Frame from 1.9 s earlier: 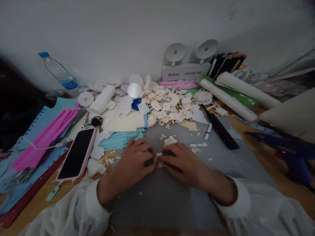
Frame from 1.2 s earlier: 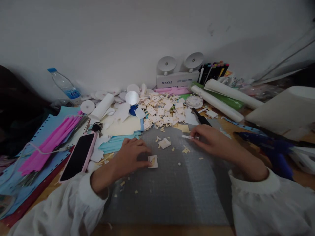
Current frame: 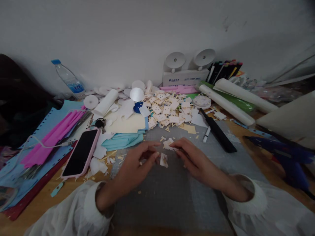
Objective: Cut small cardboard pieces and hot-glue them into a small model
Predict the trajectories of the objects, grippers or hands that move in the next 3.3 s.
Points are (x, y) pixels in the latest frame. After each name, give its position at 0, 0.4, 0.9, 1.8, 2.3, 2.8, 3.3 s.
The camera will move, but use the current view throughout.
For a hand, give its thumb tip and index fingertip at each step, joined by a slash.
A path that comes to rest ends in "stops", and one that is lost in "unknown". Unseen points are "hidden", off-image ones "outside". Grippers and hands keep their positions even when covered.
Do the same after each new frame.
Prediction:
small square cardboard model: (164, 160) (162, 159) (169, 156) (151, 164) (156, 163) (150, 155) (151, 154)
narrow white cardboard strip: (173, 149) (180, 151) (181, 158) hidden hidden (199, 193) (163, 171)
left hand: (157, 154)/(161, 145) (154, 153)/(158, 149) (143, 145)/(143, 140) (118, 166)/(121, 167) (156, 172)/(161, 160) (149, 156)/(152, 150) (162, 171)/(163, 172)
right hand: (178, 152)/(170, 148) (175, 160)/(169, 153) (171, 163)/(167, 153) unknown

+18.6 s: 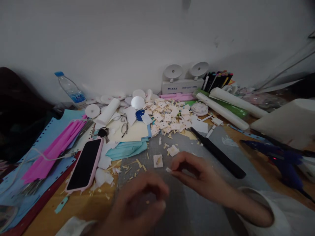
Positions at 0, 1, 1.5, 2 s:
narrow white cardboard strip: (169, 170) (150, 165) (149, 162) (152, 169)
blue hot glue gun: (281, 159) (281, 159) (248, 150) (218, 143)
left hand: (174, 230)/(188, 214) (146, 166)/(147, 163) (145, 164)/(146, 158) (148, 168)/(147, 165)

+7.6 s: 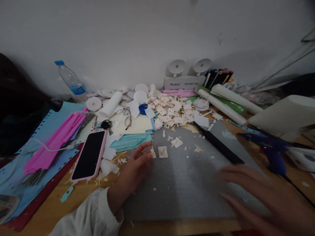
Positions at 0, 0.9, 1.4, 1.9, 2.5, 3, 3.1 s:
small square cardboard model: (163, 152) (163, 152) (163, 152) (165, 154) (172, 161) stops
narrow white cardboard strip: (153, 153) (161, 153) (174, 143) (180, 148) (178, 158) (176, 162) (176, 163)
left hand: (154, 154)/(152, 144) (160, 157)/(154, 151) (166, 161)/(166, 143) (166, 163)/(166, 146) (179, 181)/(174, 151) stops
right hand: (226, 193)/(217, 179) (160, 155)/(157, 156) (175, 146)/(173, 139) (183, 154)/(180, 144) (181, 165)/(177, 153) (178, 170)/(175, 157) (178, 170)/(175, 158)

